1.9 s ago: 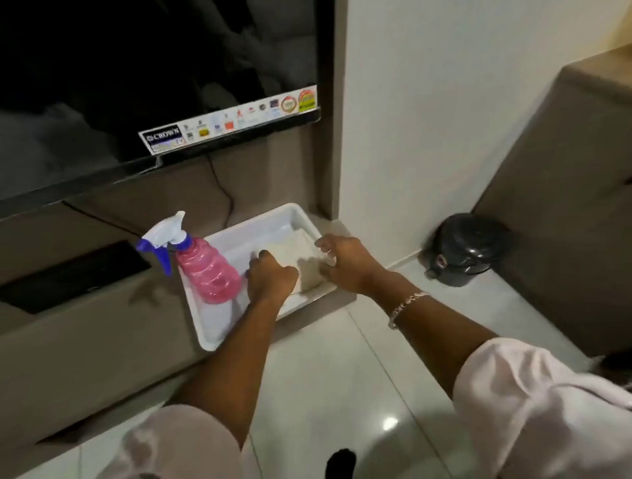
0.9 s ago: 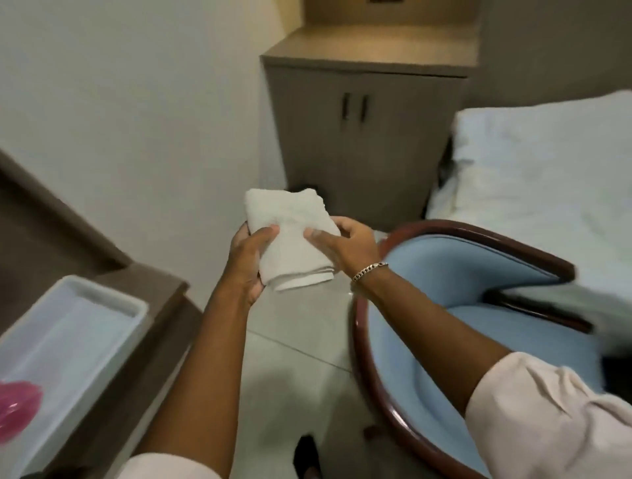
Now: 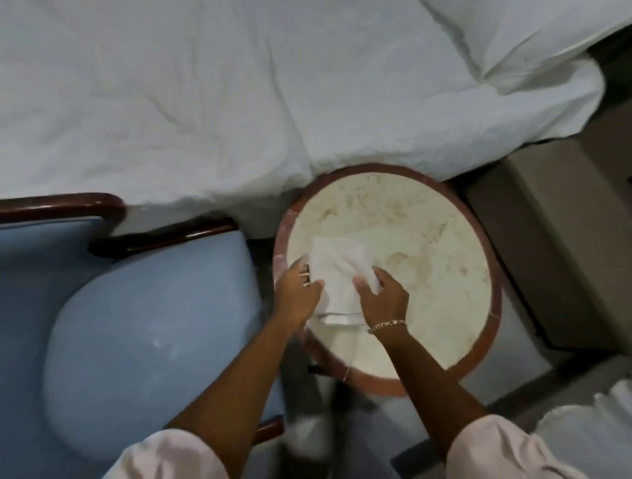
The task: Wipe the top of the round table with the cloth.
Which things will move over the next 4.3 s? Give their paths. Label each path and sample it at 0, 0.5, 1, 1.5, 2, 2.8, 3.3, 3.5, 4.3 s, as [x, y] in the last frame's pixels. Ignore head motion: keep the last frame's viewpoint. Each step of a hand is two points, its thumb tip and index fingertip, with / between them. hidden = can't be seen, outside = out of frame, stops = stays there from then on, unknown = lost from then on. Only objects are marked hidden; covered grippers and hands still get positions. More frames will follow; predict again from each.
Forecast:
white folded cloth: [341, 278] [418, 271] [420, 245] [381, 212] [333, 200] [289, 262] [309, 287] [290, 298] [452, 216]
left hand: [320, 284]/[308, 261] [353, 291]/[326, 234] [356, 292]/[324, 228] [349, 292]/[325, 228] [346, 292]/[319, 246] [254, 317]/[218, 302] [253, 319]/[219, 300] [248, 323]/[219, 301] [324, 284]/[307, 254]
right hand: [355, 279]/[367, 274] [397, 265]/[412, 248] [398, 245]/[408, 225] [361, 205]/[375, 198] [316, 206]/[319, 184] [283, 287]/[272, 258] [295, 302]/[293, 272] [280, 319]/[274, 289] [427, 214]/[445, 199]

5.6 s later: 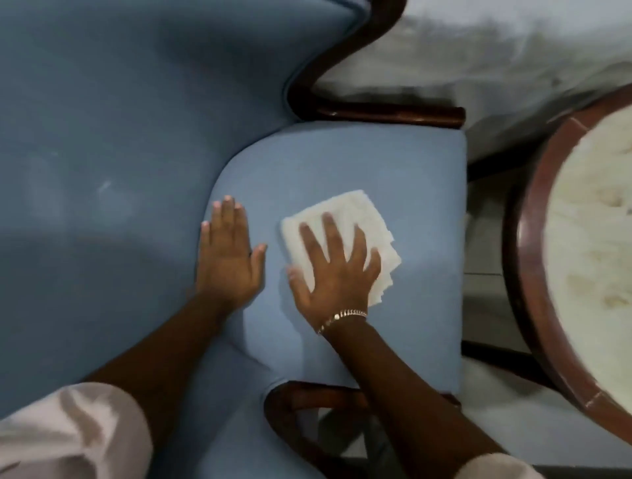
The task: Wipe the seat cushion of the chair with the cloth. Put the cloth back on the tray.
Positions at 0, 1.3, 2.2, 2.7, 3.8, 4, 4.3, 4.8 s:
white folded cloth: [341, 247] [318, 173] [209, 284] [111, 245] [177, 337] [98, 369] hidden hidden
left hand: [257, 246]/[232, 210] [256, 250]/[239, 209] outside outside outside outside unknown
right hand: [298, 268]/[307, 228] [283, 197]/[298, 152] [194, 305]/[212, 263] [77, 228]/[110, 219] [130, 300]/[180, 303] [31, 346]/[109, 321] unknown

